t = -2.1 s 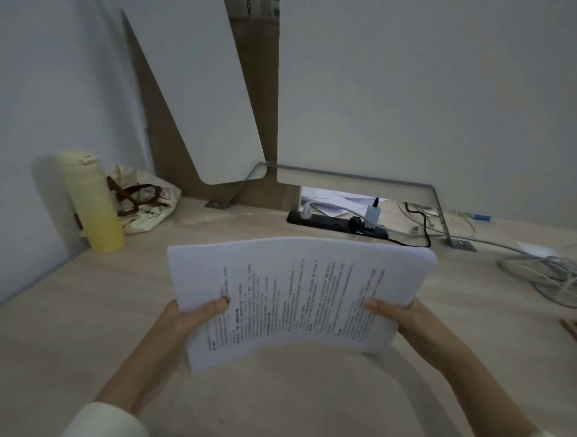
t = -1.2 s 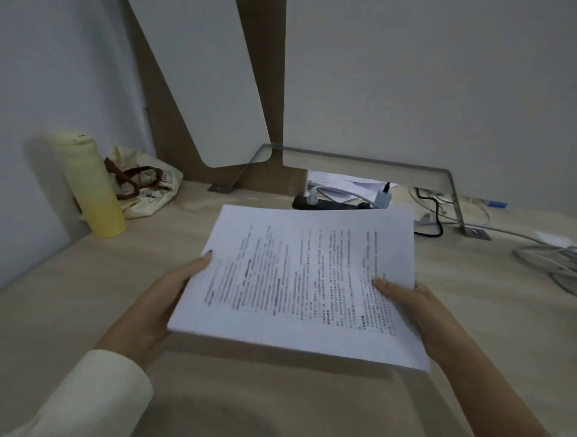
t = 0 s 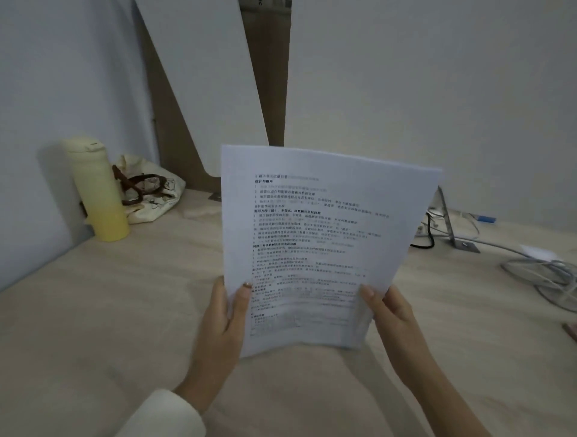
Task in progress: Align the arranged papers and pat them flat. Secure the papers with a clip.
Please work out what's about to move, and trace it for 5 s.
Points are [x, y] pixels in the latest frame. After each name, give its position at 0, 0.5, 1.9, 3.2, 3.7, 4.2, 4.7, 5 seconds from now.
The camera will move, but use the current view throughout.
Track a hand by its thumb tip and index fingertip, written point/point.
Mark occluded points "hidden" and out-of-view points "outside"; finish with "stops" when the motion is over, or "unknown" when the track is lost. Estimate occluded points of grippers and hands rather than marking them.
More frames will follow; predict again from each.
stack of printed papers: [314, 255] [322, 254] [368, 356] [340, 340] [338, 335] [336, 331] [335, 327] [340, 320]
yellow binder clip: hidden hidden hidden [412, 283] [328, 287] [324, 289] [318, 281] [318, 266]
left hand: [249, 287]/[253, 269] [265, 279]/[272, 267] [324, 290]/[321, 297] [297, 284]/[294, 290] [292, 283]/[290, 290] [292, 265]/[295, 271] stops
right hand: [363, 287]/[354, 269] [378, 274]/[368, 260] [568, 369]/outside [412, 267]/[406, 272] [329, 285]/[321, 284] [330, 287]/[318, 285] [325, 281]/[319, 281] [322, 270]/[321, 264]

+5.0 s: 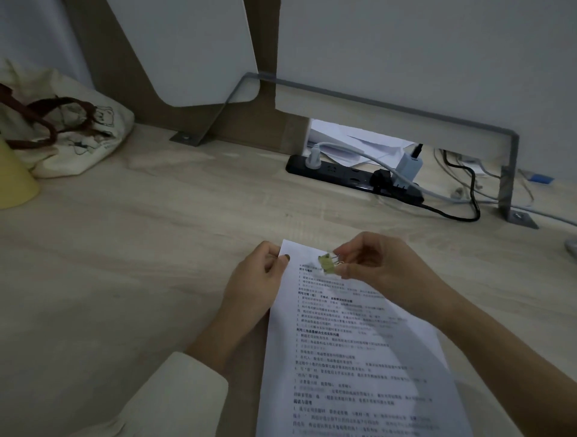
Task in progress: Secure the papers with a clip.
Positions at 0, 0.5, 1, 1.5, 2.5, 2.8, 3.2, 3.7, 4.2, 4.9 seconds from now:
stack of printed papers: [356, 347] [354, 337] [349, 333] [351, 332] [351, 369] [353, 370] [353, 367] [348, 366] [348, 366] [362, 347]
yellow binder clip: [327, 263] [301, 239] [302, 236] [300, 240] [308, 250] stops
blue binder clip: [505, 360] [505, 360] [505, 360] [505, 360] [493, 356] [489, 355] [496, 300] [330, 260] [312, 259] [349, 255]
left hand: [288, 251]/[287, 262] [289, 251]/[286, 267] [288, 250]/[288, 263] [290, 249]/[291, 260] [304, 261]/[300, 252] [305, 262]/[304, 252] [305, 261]/[302, 253] [319, 252]/[318, 258] [306, 255]/[312, 258] [321, 263]/[323, 263]
right hand: [333, 270]/[332, 259] [309, 238]/[307, 235] [308, 235]/[307, 232] [305, 241]/[301, 235] [484, 345]/[491, 343] [493, 340]/[493, 350] [510, 285]/[511, 303] [337, 242]/[340, 260] [320, 253]/[311, 264] [351, 253]/[354, 247]

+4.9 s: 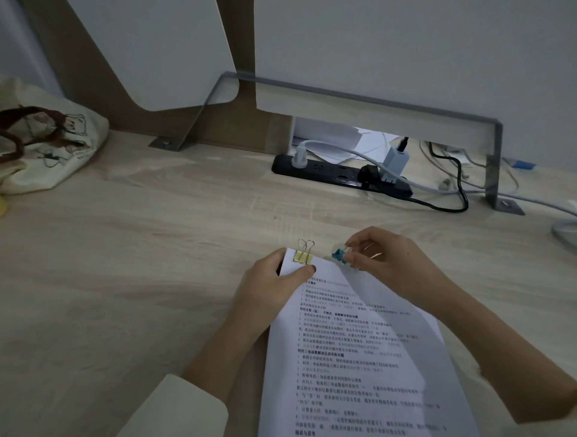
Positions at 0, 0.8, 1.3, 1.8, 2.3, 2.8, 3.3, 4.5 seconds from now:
stack of printed papers: [359, 351] [357, 347] [355, 345] [354, 346] [348, 348] [356, 385] [356, 385] [343, 355]
blue binder clip: [341, 256] [352, 251] [350, 257] [354, 263] [342, 268] stops
yellow binder clip: [498, 372] [498, 372] [498, 372] [498, 372] [498, 372] [500, 383] [425, 349] [410, 267]
left hand: [312, 266]/[314, 266] [312, 262]/[318, 268] [314, 262]/[320, 265] [314, 260]/[321, 263] [307, 262]/[307, 249] [314, 283]/[307, 250] [409, 319]/[415, 346] [396, 285]/[378, 274]
right hand: [343, 254]/[345, 248] [353, 243]/[356, 246] [346, 245]/[352, 249] [349, 251]/[354, 255] [395, 252]/[391, 263] [484, 355]/[496, 368] [423, 319]/[414, 315] [413, 254]/[415, 260]

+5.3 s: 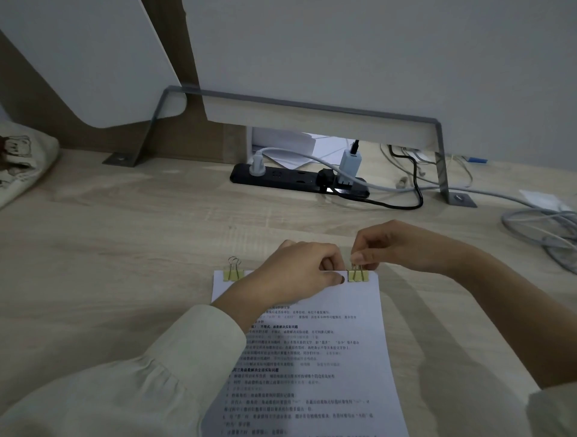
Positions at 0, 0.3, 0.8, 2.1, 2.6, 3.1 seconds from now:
stack of printed papers: [302, 360] [303, 359] [304, 372] [94, 239] [87, 241] [87, 241]
yellow binder clip: [358, 275] [357, 271] [153, 173] stops
left hand: [345, 273]/[344, 273] [345, 272]/[345, 270] [313, 253]/[323, 224] [47, 255]/[46, 223] [49, 252]/[48, 221] [42, 259]/[44, 230]
right hand: [348, 258]/[353, 266] [349, 253]/[344, 262] [378, 361]/[359, 347] [107, 249]/[138, 217] [111, 248]/[136, 215] [111, 255]/[136, 222]

